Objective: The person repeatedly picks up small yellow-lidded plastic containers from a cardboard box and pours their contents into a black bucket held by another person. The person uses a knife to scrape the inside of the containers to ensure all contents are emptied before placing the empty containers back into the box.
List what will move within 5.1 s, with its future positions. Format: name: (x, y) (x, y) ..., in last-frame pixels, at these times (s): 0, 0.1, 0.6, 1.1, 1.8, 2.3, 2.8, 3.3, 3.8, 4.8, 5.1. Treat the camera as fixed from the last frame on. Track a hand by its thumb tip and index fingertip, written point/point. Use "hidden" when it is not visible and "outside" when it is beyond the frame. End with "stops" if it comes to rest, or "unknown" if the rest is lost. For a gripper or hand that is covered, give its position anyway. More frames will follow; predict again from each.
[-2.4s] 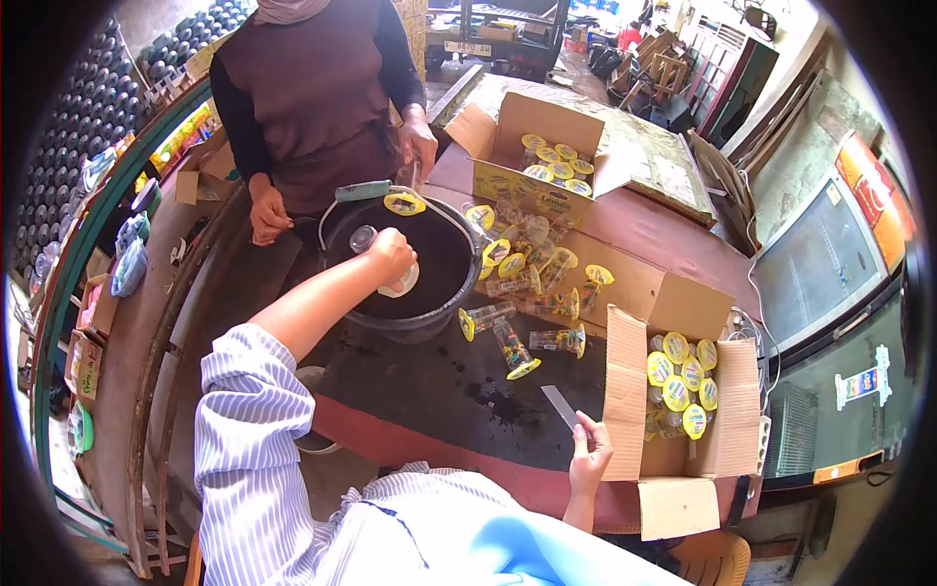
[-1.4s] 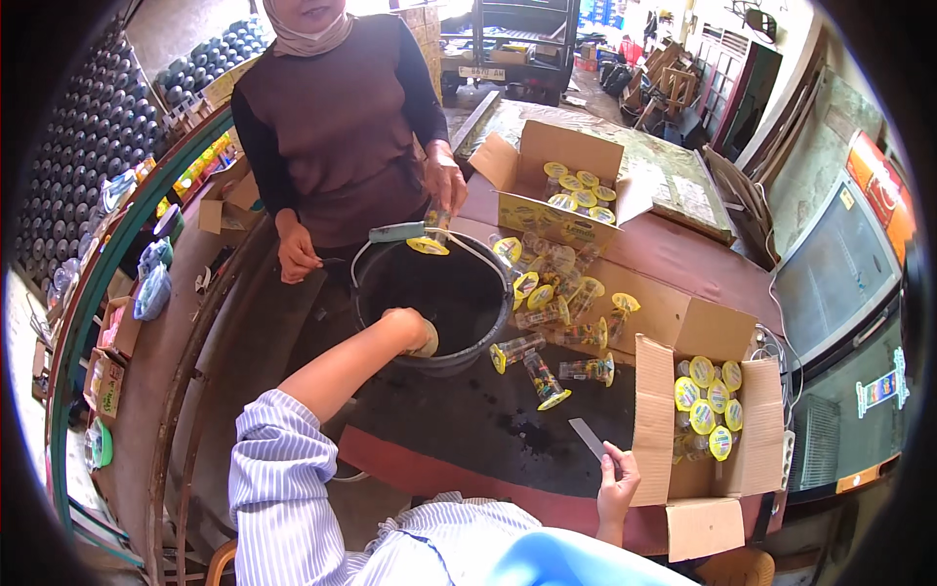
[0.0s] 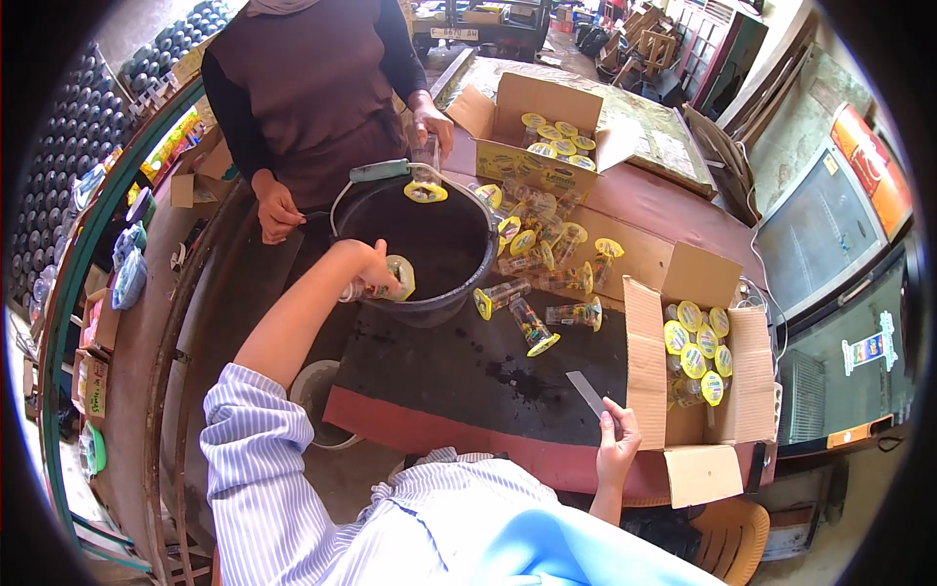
flat metal knife blade: (587, 393) (584, 394) (581, 385) (587, 388) (611, 421) (624, 430) (646, 436) (699, 454) (721, 468) (688, 423) (595, 404)
clear cup with yellow lid: (381, 281) (381, 277) (381, 263) (375, 277) (405, 264) (433, 267) (532, 300) (537, 294) stops
clear cup with yellow lid: (712, 388) (712, 388) (712, 388) (712, 388) (712, 388) (712, 388) (712, 388) (712, 388) (705, 386) (636, 375) (411, 271)
left hand: (399, 292)/(375, 254) (398, 281)/(377, 253) (387, 290)/(379, 245) (387, 281)/(374, 250) (409, 278)/(395, 257) (430, 287)/(432, 253) (534, 309)/(516, 285) (618, 311)/(599, 274) (698, 408)/(705, 370) (646, 409)/(618, 321) (443, 292)/(371, 234)
right hand: (606, 414)/(605, 402) (603, 415)/(603, 402) (602, 406)/(602, 393) (608, 410)/(607, 396) (622, 441)/(630, 426) (633, 454)/(641, 441) (652, 461)/(658, 450) (703, 476)/(707, 467) (721, 490)/(724, 480) (694, 449)/(699, 437) (612, 431)/(616, 416)

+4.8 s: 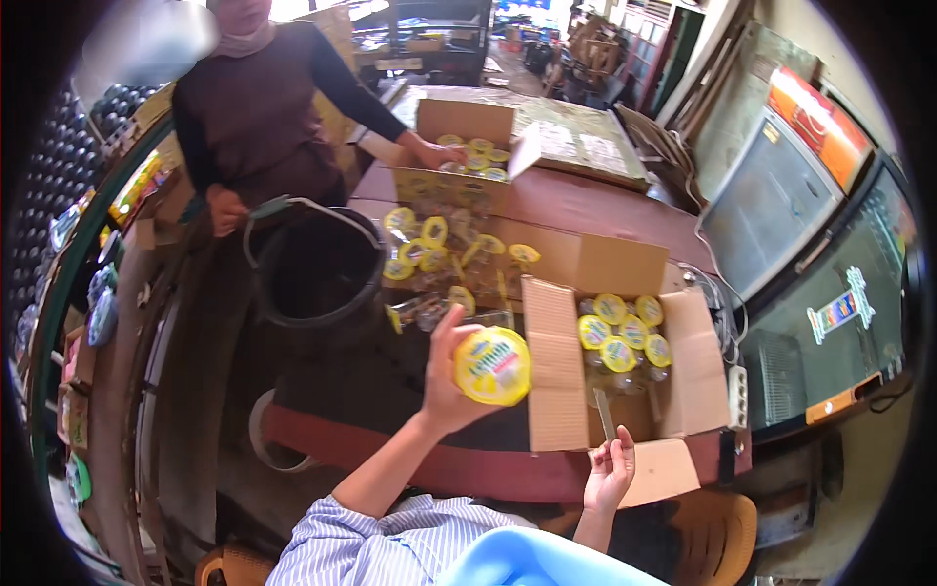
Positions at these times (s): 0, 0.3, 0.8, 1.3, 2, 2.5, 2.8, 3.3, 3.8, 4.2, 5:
flat metal knife blade: (605, 416) (482, 404) (428, 406) (292, 275) (294, 274) (301, 277) (301, 282) (307, 289) (322, 265) (317, 259) (289, 270)
clear cup with yellow lid: (490, 366) (282, 291) (289, 278) (298, 286) (299, 287) (300, 287) (300, 288) (300, 288) (295, 281) (306, 281) (295, 284)
left hand: (521, 402)/(464, 313) (315, 307)/(255, 265) (312, 289)/(269, 255) (321, 302)/(275, 257) (322, 302)/(272, 259) (323, 305)/(275, 260) (324, 306)/(274, 260) (323, 304)/(274, 259) (321, 295)/(268, 258) (330, 301)/(280, 270) (319, 292)/(261, 267)
right hand: (617, 443)/(622, 430) (502, 430)/(507, 414) (444, 431)/(451, 418) (315, 283)/(306, 269) (318, 282)/(306, 275) (319, 285)/(308, 276) (317, 291)/(308, 283) (325, 291)/(321, 289) (343, 274)/(342, 261) (336, 269)/(335, 258) (311, 278)/(297, 268)

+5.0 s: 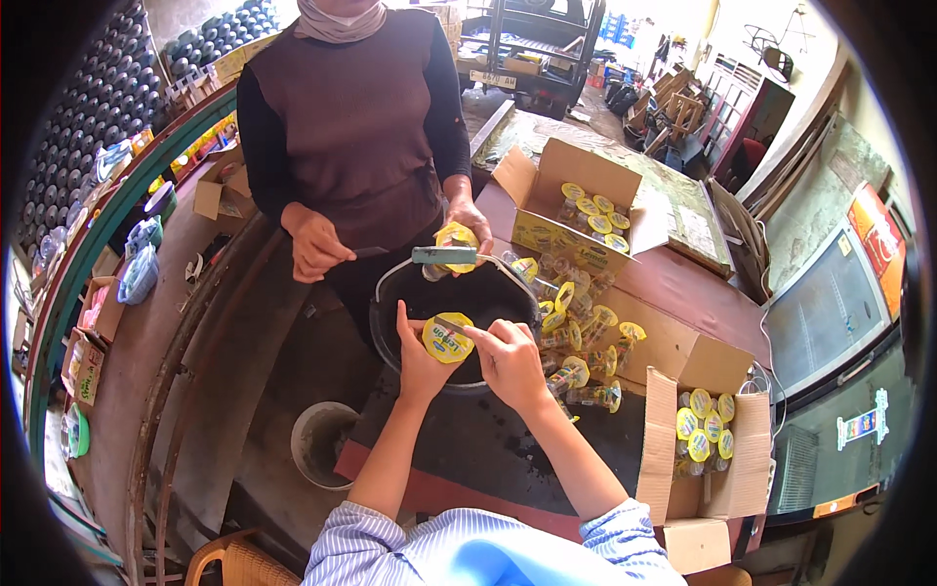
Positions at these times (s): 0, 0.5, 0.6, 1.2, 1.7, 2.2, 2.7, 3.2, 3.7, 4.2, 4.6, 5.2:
flat metal knife blade: (457, 328) (452, 332) (453, 330) (454, 335) (457, 336) (459, 345) (499, 356) (551, 383) (554, 405) (560, 416) (569, 428) (575, 430)
clear cup with yellow lid: (448, 338) (449, 340) (450, 338) (451, 340) (453, 341) (452, 339) (449, 339) (437, 337) (428, 323) (434, 318) (436, 315) (444, 312)
left hand: (468, 349)/(402, 304) (470, 351)/(402, 305) (471, 349)/(402, 304) (471, 349)/(402, 304) (473, 353)/(408, 305) (473, 350)/(406, 303) (471, 350)/(407, 304) (461, 337)/(463, 282) (438, 341)/(479, 299) (441, 338)/(457, 321) (434, 343)/(446, 329) (437, 347)/(448, 319)
right hand: (483, 344)/(470, 330) (482, 354)/(469, 338) (482, 353)/(469, 335) (482, 358)/(469, 341) (481, 352)/(468, 340) (489, 357)/(478, 348) (532, 373)/(522, 361) (577, 403)/(577, 390) (576, 424)/(576, 413) (581, 434)/(580, 424) (589, 446)/(588, 436) (595, 449)/(593, 440)

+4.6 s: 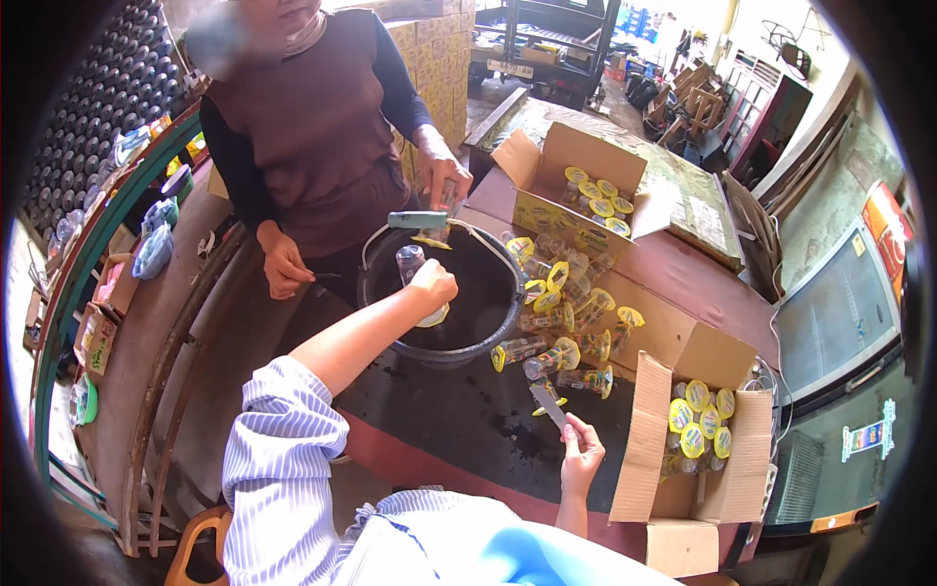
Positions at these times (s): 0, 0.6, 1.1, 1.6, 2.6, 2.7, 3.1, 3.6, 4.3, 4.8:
flat metal knife blade: (549, 406) (554, 408) (561, 415) (560, 417) (558, 420) (561, 424) (563, 423) (560, 423) (560, 433) (547, 464)
clear cup with yellow lid: (422, 286) (428, 282) (433, 300) (418, 290) (441, 278) (434, 303) (437, 307) (429, 328) (420, 328) (432, 299)
left hand: (419, 312)/(431, 300) (421, 316)/(434, 290) (450, 317)/(421, 300) (412, 317)/(429, 274) (448, 289)/(447, 283) (434, 316)/(432, 303) (443, 323)/(431, 295) (433, 339)/(424, 327) (436, 352)/(411, 336) (435, 327)/(418, 293)

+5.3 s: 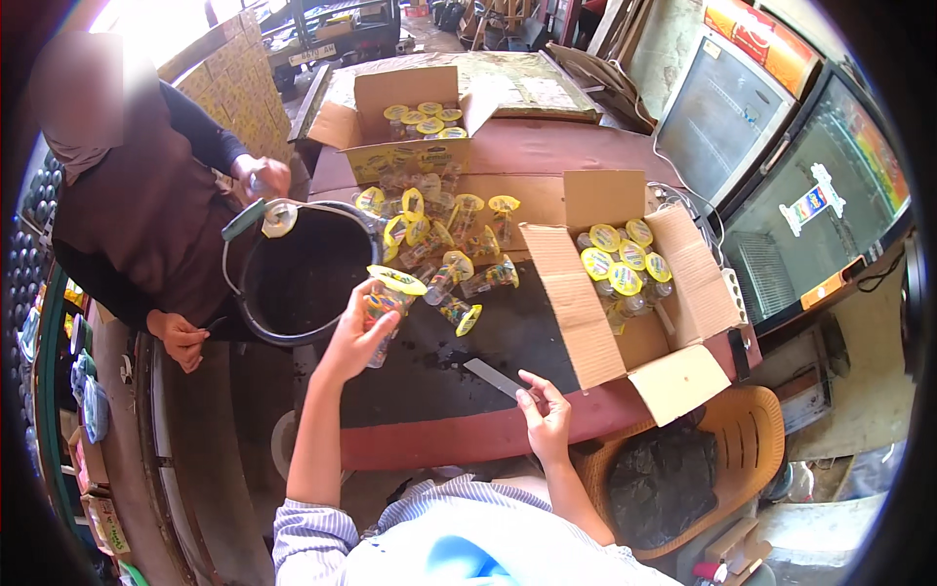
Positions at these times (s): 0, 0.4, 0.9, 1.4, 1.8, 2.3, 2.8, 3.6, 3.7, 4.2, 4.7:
flat metal knife blade: (495, 378) (597, 385) (661, 361) (675, 376) (686, 359) (580, 337) (456, 351) (304, 258) (302, 257) stops
clear cup with yellow lid: (385, 308) (424, 266) (442, 256) stops
clear cup with yellow lid: (634, 308) (634, 308) (634, 308) (617, 320) (627, 308) (455, 373) (295, 276) (310, 279) (305, 277) stops
left hand: (395, 313)/(383, 282) (434, 269)/(415, 253) (590, 293)/(596, 255) (617, 310)/(620, 307) (609, 321)/(600, 311) (505, 399)/(492, 360) (326, 277)/(301, 261) (341, 283)/(311, 261) (336, 279)/(305, 259) (332, 273)/(300, 266) (331, 273)/(297, 267)
right hand: (521, 392)/(521, 377) (618, 399)/(617, 387) (675, 380)/(674, 371) (687, 395)/(688, 385) (699, 378)/(699, 367) (603, 355)/(599, 343) (485, 368)/(482, 355) (332, 257)/(320, 249) (328, 255)/(317, 250) (323, 255)/(311, 249) (318, 264)/(308, 254)

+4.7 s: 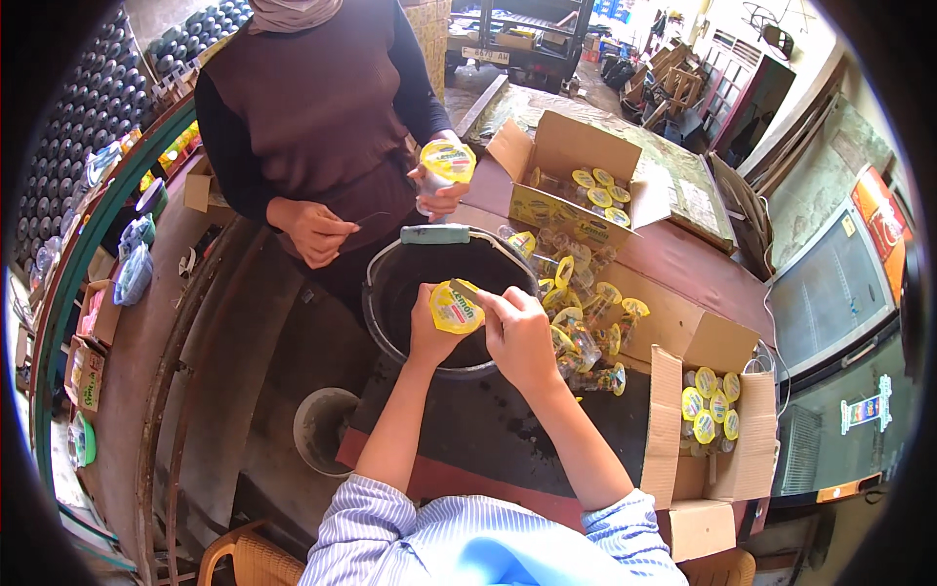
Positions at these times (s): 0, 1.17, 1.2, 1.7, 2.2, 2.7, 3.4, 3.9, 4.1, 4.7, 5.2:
flat metal knife blade: (468, 293) (457, 296) (457, 297) (457, 297) (455, 298) (460, 307) (489, 304) (478, 298) (477, 298) (477, 302) (488, 309)
clear cup with yellow lid: (457, 308) (453, 306) (453, 307) (454, 307) (454, 307) (455, 307) (463, 307) (473, 312) stops
left hand: (484, 317)/(451, 292) (479, 311)/(448, 291) (479, 311)/(448, 290) (480, 313)/(449, 291) (477, 308)/(448, 291) (479, 313)/(447, 292) (479, 320)/(463, 286) (487, 332)/(469, 284) (485, 334)/(471, 285) stops
right hand: (489, 313)/(484, 298) (479, 318)/(473, 305) (480, 318)/(473, 304) (481, 320)/(472, 305) (481, 318)/(472, 305) (487, 327)/(478, 319) (515, 317)/(510, 303) (514, 308)/(505, 300) (511, 310)/(503, 300) (515, 317)/(506, 305) (520, 321)/(512, 311)

